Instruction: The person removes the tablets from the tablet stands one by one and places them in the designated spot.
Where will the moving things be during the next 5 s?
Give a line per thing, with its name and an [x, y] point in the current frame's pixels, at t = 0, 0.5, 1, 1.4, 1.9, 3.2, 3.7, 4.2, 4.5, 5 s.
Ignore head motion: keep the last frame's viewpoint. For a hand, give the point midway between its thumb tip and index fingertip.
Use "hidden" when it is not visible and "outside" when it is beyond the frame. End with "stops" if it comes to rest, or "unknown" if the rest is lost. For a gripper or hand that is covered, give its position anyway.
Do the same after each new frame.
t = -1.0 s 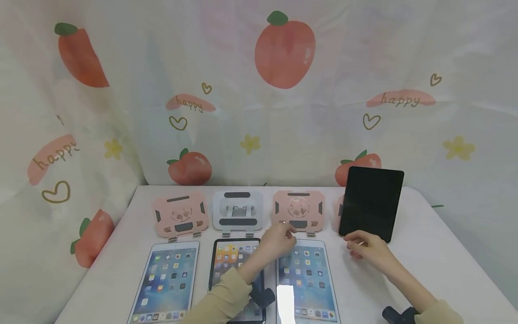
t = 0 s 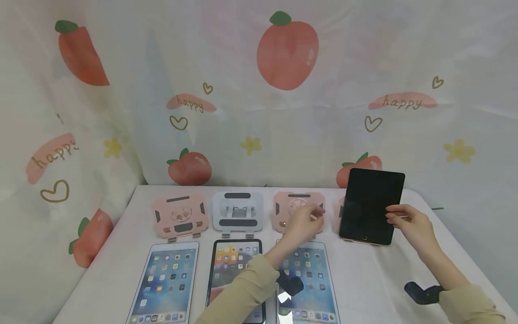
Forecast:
tablet with black screen: [372, 206] [372, 206] [372, 206] [372, 206] [372, 207] [382, 220] [386, 243] [386, 265] [386, 275] [387, 282]
left hand: [332, 214] [346, 196] [350, 183] [356, 180] [359, 179] [368, 191] [370, 212] [366, 230] [363, 240] [360, 250]
right hand: [397, 211] [411, 194] [412, 186] [407, 186] [409, 187] [421, 198] [422, 217] [417, 233] [412, 242] [409, 250]

